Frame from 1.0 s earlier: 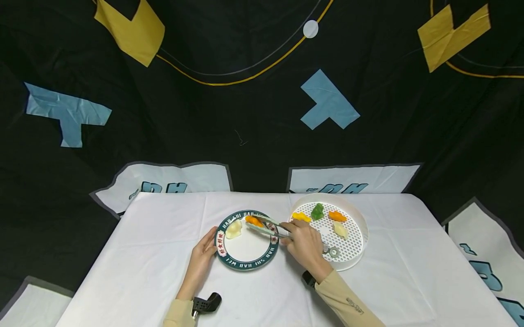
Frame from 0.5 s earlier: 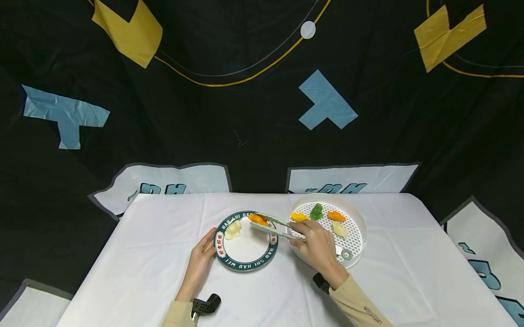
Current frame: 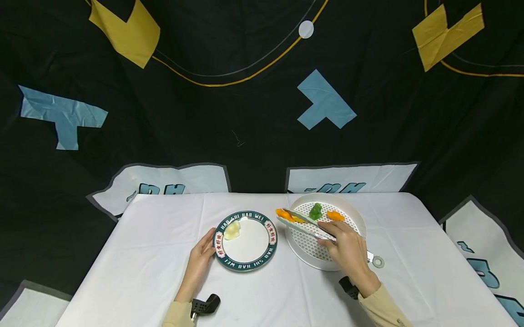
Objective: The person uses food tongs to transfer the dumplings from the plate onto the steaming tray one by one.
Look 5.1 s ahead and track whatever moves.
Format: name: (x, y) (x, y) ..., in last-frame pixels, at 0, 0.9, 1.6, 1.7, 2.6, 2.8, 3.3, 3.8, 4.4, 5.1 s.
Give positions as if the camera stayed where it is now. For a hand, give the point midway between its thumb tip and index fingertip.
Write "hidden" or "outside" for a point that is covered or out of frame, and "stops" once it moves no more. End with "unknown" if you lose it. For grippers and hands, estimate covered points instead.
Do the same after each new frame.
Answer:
pale green food tongs: (324, 234) (352, 245) (352, 247) (352, 247) (322, 241) (306, 240) (274, 241) (270, 243) (266, 243) (276, 239)
orange dumpling: (284, 214) (316, 223) (319, 227) stops
right hand: (311, 231) (340, 240) (340, 241) (339, 241) (307, 236) (292, 238) (262, 239) (257, 240) (255, 240) (264, 238)

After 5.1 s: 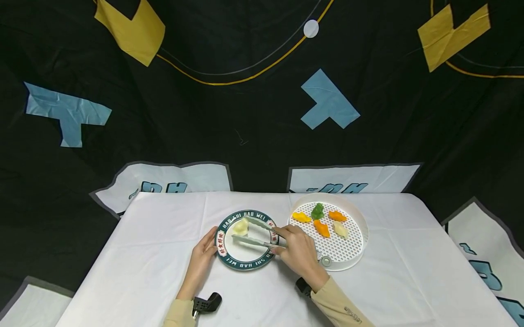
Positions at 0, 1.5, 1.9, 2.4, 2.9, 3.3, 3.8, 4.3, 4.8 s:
pale green food tongs: (278, 239) (347, 250) (349, 253) (348, 252) (347, 250) (336, 247) (313, 251) (294, 257) (286, 264)
cream dumpling: (241, 227) (303, 226) (306, 230) (305, 234) stops
right hand: (266, 238) (333, 244) (335, 247) (334, 248) (334, 244) (322, 242) (299, 246) (281, 251) (275, 256)

